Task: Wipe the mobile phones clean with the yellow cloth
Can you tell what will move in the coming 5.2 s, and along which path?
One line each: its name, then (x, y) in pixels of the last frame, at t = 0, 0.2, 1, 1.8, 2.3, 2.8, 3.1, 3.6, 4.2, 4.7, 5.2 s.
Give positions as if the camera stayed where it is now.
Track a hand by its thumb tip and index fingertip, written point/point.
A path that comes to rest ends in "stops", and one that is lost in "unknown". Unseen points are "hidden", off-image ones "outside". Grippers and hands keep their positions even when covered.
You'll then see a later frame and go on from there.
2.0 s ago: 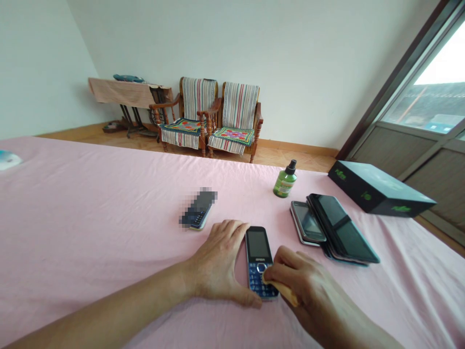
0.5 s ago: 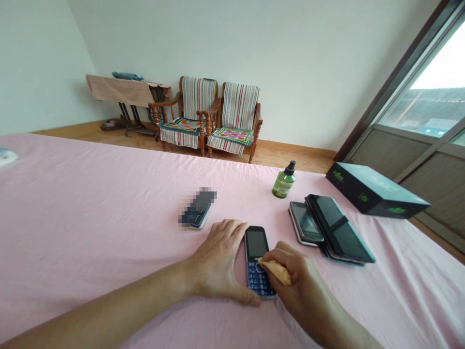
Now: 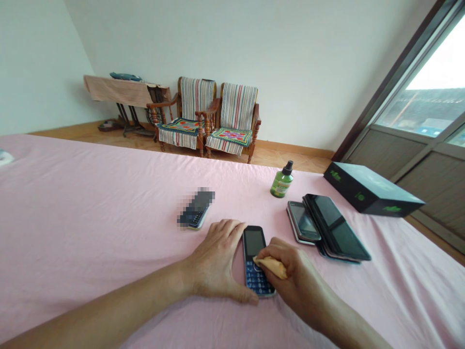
yellow cloth: (272, 266) (273, 264) (267, 272) (268, 267) (267, 283) (272, 283) (263, 285) (260, 285) (283, 280) (264, 285) (285, 279)
right hand: (265, 267)/(256, 274) (267, 268)/(257, 274) (263, 268)/(261, 283) (266, 268)/(254, 270) (258, 278)/(249, 287) (268, 285)/(258, 289) (256, 286)/(252, 293) (257, 287)/(252, 295) (280, 283)/(269, 288) (259, 287)/(249, 291) (284, 283)/(273, 287)

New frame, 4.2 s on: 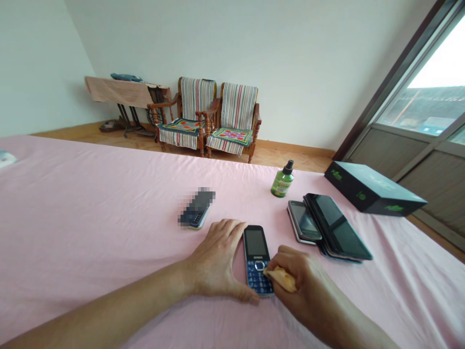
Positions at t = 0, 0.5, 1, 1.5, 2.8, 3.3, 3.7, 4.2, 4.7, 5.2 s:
yellow cloth: (283, 279) (265, 284) (286, 279) (292, 279) (267, 286) (266, 292) (276, 288) (294, 283) (292, 279) (294, 286)
right hand: (281, 282)/(270, 288) (259, 286)/(250, 290) (285, 282)/(274, 286) (287, 281)/(279, 288) (253, 289)/(254, 297) (254, 284)/(251, 302) (269, 284)/(258, 294) (292, 280)/(286, 291) (287, 282)/(279, 290) (290, 289)/(278, 296)

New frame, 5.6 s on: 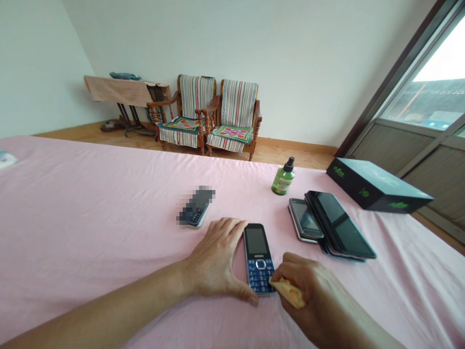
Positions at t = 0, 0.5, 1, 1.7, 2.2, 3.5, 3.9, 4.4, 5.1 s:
yellow cloth: (290, 293) (276, 295) (268, 298) (293, 282) (288, 284) (295, 285) (290, 295) (273, 302) (275, 303)
right hand: (287, 292)/(273, 299) (265, 292)/(261, 303) (258, 291)/(251, 304) (291, 284)/(282, 289) (286, 286)/(276, 289) (290, 286)/(280, 290) (289, 294)/(281, 298) (264, 297)/(257, 306) (268, 300)/(259, 306)

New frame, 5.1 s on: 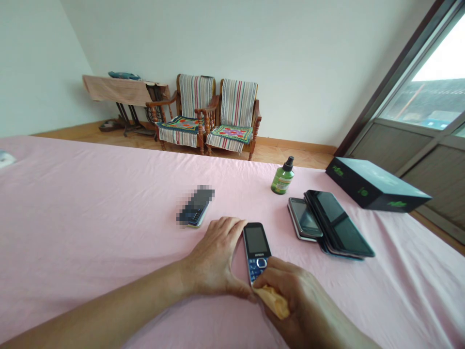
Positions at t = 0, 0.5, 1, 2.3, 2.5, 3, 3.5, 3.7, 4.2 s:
yellow cloth: (274, 302) (285, 290) (275, 297) (296, 289) (293, 293) (276, 303) (285, 294) (280, 284) (277, 286)
left hand: (258, 299)/(254, 226) (260, 297)/(254, 226) (261, 302)/(255, 225) (267, 310)/(256, 226) (267, 309)/(256, 225) (257, 306)/(257, 225) (264, 310)/(255, 226) (260, 310)/(256, 228) (255, 308)/(258, 228)
right hand: (268, 298)/(259, 304) (280, 296)/(269, 300) (264, 293)/(259, 300) (297, 293)/(290, 297) (290, 296)/(280, 300) (270, 297)/(257, 305) (278, 292)/(264, 296) (276, 284)/(262, 285) (276, 283)/(258, 289)

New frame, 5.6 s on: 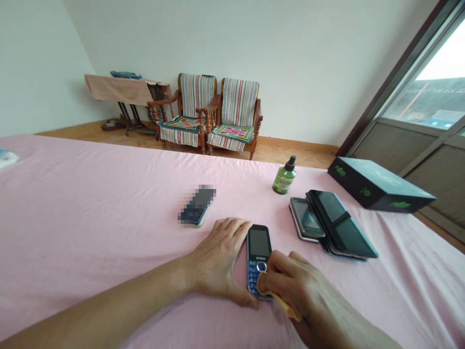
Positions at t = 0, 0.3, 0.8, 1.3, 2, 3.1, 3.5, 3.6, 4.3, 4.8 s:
yellow cloth: (285, 305) (286, 310) (284, 300) (287, 292) (285, 318) (295, 298) (293, 289) (294, 298) (291, 290) (290, 288)
right hand: (279, 295)/(263, 305) (277, 298)/(262, 310) (279, 295)/(259, 299) (279, 290)/(261, 294) (275, 313)/(264, 319) (289, 297)/(277, 306) (291, 290)/(272, 296) (290, 295)/(272, 305) (291, 293)/(266, 294) (290, 293)/(270, 295)

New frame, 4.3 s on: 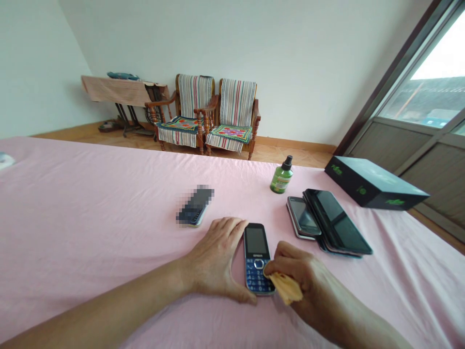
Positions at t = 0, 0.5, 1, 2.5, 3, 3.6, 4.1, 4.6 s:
yellow cloth: (287, 288) (287, 285) (294, 309) (279, 290) (287, 266) (288, 284) (285, 261) (284, 282)
left hand: (257, 304)/(256, 226) (258, 306)/(256, 226) (258, 304)/(255, 225) (260, 294)/(251, 221) stops
right hand: (288, 291)/(263, 292) (286, 290)/(266, 292) (291, 306)/(273, 321) (275, 286)/(260, 289) (288, 268)/(269, 262) (284, 283)/(276, 286) (287, 264)/(269, 256) (281, 275)/(274, 286)

